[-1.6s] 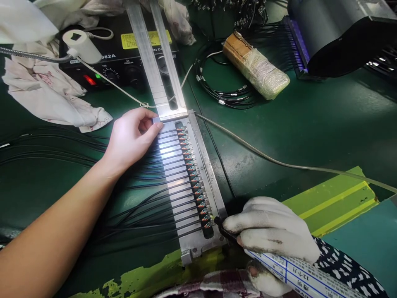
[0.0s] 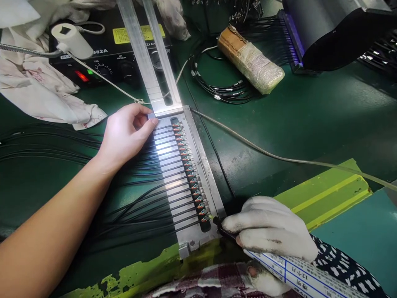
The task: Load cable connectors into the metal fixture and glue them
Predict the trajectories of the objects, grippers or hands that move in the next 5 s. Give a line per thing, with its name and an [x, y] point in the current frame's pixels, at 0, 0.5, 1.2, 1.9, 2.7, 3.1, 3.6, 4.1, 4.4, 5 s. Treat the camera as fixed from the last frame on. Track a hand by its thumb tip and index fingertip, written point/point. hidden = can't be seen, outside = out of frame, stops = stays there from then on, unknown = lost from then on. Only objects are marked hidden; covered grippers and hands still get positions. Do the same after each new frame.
glue syringe with blue-and-white label: [290, 270] [290, 269] [288, 266] [337, 263] [341, 277] [307, 294] [303, 292] [304, 294] [306, 294] [303, 289]
single black cable with metal connector: hidden hidden hidden [166, 229] [153, 228] [130, 198] [134, 198] [136, 199] stops
left hand: [157, 122]/[153, 117] [157, 121]/[153, 117] [158, 122]/[154, 117] [157, 236]/[165, 230] [147, 242]/[147, 240] [129, 213]/[127, 196] [131, 211]/[131, 193] [133, 212]/[133, 194] stops
right hand: [242, 284]/[238, 251] [240, 285]/[237, 250] [241, 275]/[237, 249] [290, 261]/[276, 238] [289, 265]/[272, 246] [255, 285]/[243, 262] [256, 285]/[239, 259] [259, 291]/[242, 263] [258, 290]/[243, 264] [253, 281]/[240, 261]

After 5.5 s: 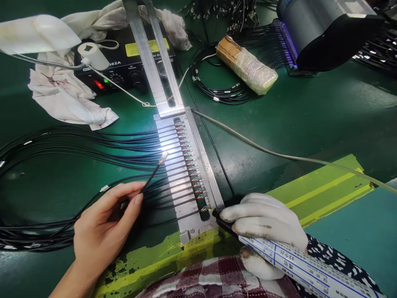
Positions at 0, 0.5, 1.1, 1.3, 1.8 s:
right hand: [244, 255]/[233, 237] [253, 263]/[237, 241] [243, 259]/[235, 242] [243, 257]/[235, 240] [242, 252]/[233, 237]

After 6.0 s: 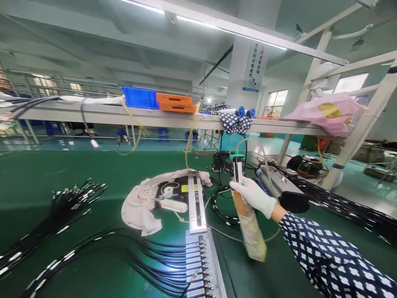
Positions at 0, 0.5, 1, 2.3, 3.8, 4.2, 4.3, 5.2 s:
glue syringe with blue-and-white label: [238, 175] [228, 202] stops
single black cable with metal connector: hidden [127, 266] [115, 254] [123, 260] [126, 259] [119, 255] [114, 254] outside
right hand: [227, 183]/[230, 188] [195, 221]/[199, 220] unknown

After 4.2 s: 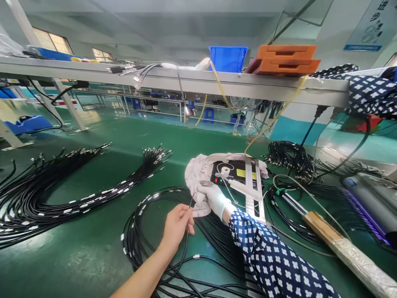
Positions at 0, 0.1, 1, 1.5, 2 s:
single black cable with metal connector: [189, 210] [186, 208] [243, 282] outside [271, 289]
stained white cloth: [198, 179] [197, 177] [202, 169] stops
left hand: [195, 207]/[192, 214] [191, 205]/[189, 211] [238, 293]/[249, 288] outside outside/[279, 271]
right hand: [197, 181]/[196, 181] [194, 177]/[194, 176] [290, 267]/[277, 285] outside [289, 271]/[289, 296]

